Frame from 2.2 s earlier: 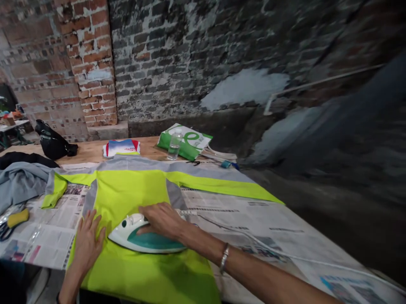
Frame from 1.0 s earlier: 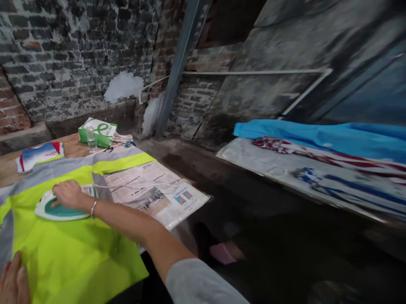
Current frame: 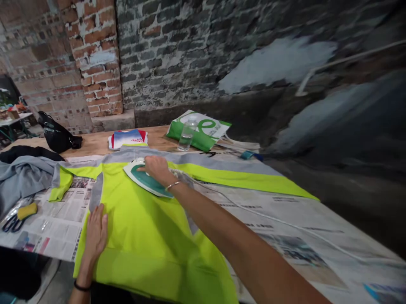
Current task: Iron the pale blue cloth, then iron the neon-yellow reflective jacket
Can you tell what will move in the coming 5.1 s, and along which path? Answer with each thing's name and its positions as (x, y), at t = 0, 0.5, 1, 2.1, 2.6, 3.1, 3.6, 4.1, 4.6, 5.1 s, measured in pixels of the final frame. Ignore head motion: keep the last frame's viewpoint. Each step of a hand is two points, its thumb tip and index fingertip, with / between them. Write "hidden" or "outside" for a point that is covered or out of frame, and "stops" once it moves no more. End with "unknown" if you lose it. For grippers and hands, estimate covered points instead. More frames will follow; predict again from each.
white and teal corded iron: (150, 179) (160, 237) (155, 201) (148, 175) (157, 221) (153, 165) (157, 236) (155, 242) (138, 182) (142, 196)
left hand: (103, 216)/(102, 206) (103, 216)/(103, 205) (106, 222)/(105, 212) (110, 243)/(94, 215) (109, 240)/(94, 214) (110, 242)/(95, 215) (111, 243)/(96, 215) (118, 266)/(96, 236) (120, 270)/(99, 238) (118, 265)/(98, 235)
right hand: (137, 169)/(147, 166) (153, 232)/(160, 217) (143, 196)/(144, 183) (136, 164)/(147, 165) (150, 220)/(157, 210) (144, 160)/(151, 155) (150, 232)/(158, 220) (148, 238)/(151, 228) (128, 174)/(133, 169) (135, 193)/(140, 187)

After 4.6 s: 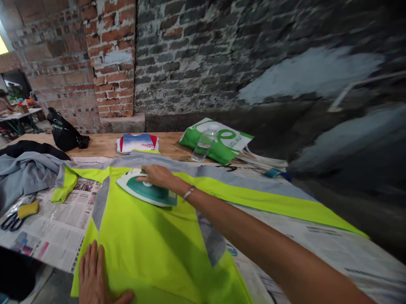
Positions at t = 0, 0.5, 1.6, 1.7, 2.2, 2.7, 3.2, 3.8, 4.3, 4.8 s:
white and teal corded iron: (147, 189) (153, 206) (168, 179) (169, 188) (176, 262) (151, 187) (147, 202) (148, 230) (155, 180) (177, 260)
right hand: (137, 179)/(143, 175) (146, 202)/(150, 196) (159, 172)/(165, 169) (160, 182)/(167, 179) (166, 257)/(170, 242) (141, 176)/(148, 172) (138, 195)/(145, 191) (137, 219)/(142, 209) (144, 168)/(152, 166) (168, 256)/(173, 240)

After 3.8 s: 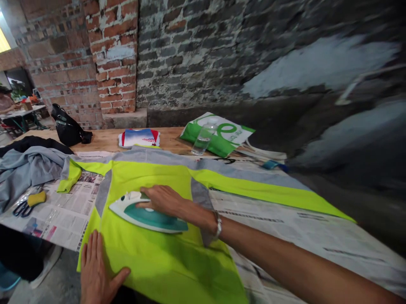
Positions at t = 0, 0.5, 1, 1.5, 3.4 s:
white and teal corded iron: (147, 215) (155, 172) (172, 238) (172, 238) (172, 181)
left hand: (123, 263)/(100, 233) (123, 265)/(102, 233) (121, 258)/(101, 230) (161, 296)/(168, 278) (178, 181)/(172, 174)
right hand: (138, 205)/(142, 197) (145, 160)/(153, 159) (165, 234)/(170, 222) (175, 232)/(174, 224) (188, 201)/(184, 187)

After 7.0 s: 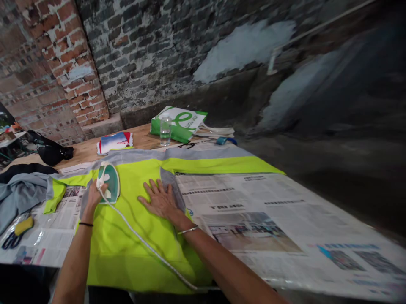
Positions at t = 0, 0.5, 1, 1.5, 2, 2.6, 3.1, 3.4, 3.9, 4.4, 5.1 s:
white and teal corded iron: (108, 183) (109, 201) (111, 187) (111, 187) (111, 187) (111, 187) (111, 187) (111, 187) (111, 187) (114, 184) (116, 189)
neon-yellow and grey reflective jacket: (136, 213) (136, 213) (134, 196) (134, 188) (138, 185) (139, 204) stops
left hand: (106, 184)/(105, 185) (108, 209)/(105, 203) (88, 168)/(86, 169) (94, 170)/(95, 173) (97, 157)/(94, 155) (97, 188)/(95, 181) (92, 205)/(92, 197) (108, 237)/(108, 229) (136, 267)/(141, 256) (138, 277)/(143, 269) (102, 181)/(101, 181)
right hand: (140, 197)/(145, 184) (142, 200)/(145, 187) (143, 157)/(144, 154) (141, 155)/(140, 156) (149, 146)/(152, 141) (149, 179)/(149, 170) (157, 219)/(154, 202) (169, 268)/(158, 254) (125, 194)/(122, 196) (104, 174)/(109, 176) (151, 199)/(153, 185)

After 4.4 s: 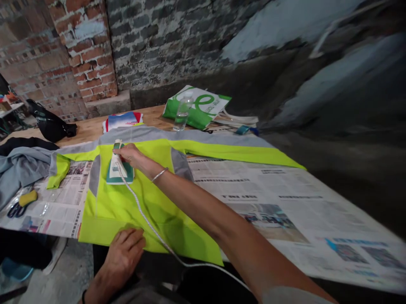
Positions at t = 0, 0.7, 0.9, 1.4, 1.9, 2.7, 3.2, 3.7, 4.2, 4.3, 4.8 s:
white and teal corded iron: (119, 165) (123, 169) (120, 169) (128, 181) (132, 157) (138, 157) (151, 156) (165, 180) (156, 153) (155, 150) (144, 187)
left hand: (143, 251)/(148, 244) (109, 160)/(107, 161) (120, 153)/(120, 158) (131, 162)/(125, 172) (133, 138)/(134, 144) (141, 138)/(140, 144) (154, 136)/(153, 143) (170, 155)/(162, 167) (159, 131)/(160, 140) (159, 127)/(158, 134) (149, 166)/(139, 175)
right hand: (110, 154)/(115, 156) (157, 182)/(160, 167) (154, 179)/(159, 165) (159, 176)/(157, 167) (162, 173)/(164, 162) (181, 217)/(184, 196) (187, 216)/(187, 197) (191, 214)/(189, 196) (194, 215)/(197, 197) stops

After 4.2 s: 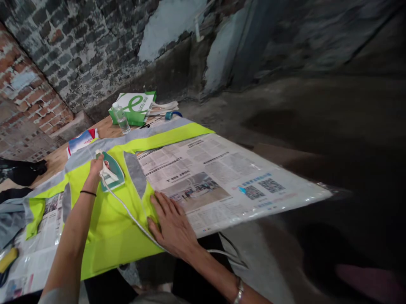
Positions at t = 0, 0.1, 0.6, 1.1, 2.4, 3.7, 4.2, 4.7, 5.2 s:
white and teal corded iron: (110, 171) (109, 169) (102, 209) (86, 217) (78, 195) hidden (73, 216) (74, 216) (76, 206)
left hand: (104, 153)/(108, 160) (104, 150)/(107, 155) (100, 189)/(96, 200) (81, 197)/(79, 208) (74, 181)/(75, 183) unknown
right hand: (151, 217)/(151, 198) (151, 217)/(151, 199) (152, 218)/(150, 199) (139, 203)/(138, 190) (119, 191)/(117, 181) unknown

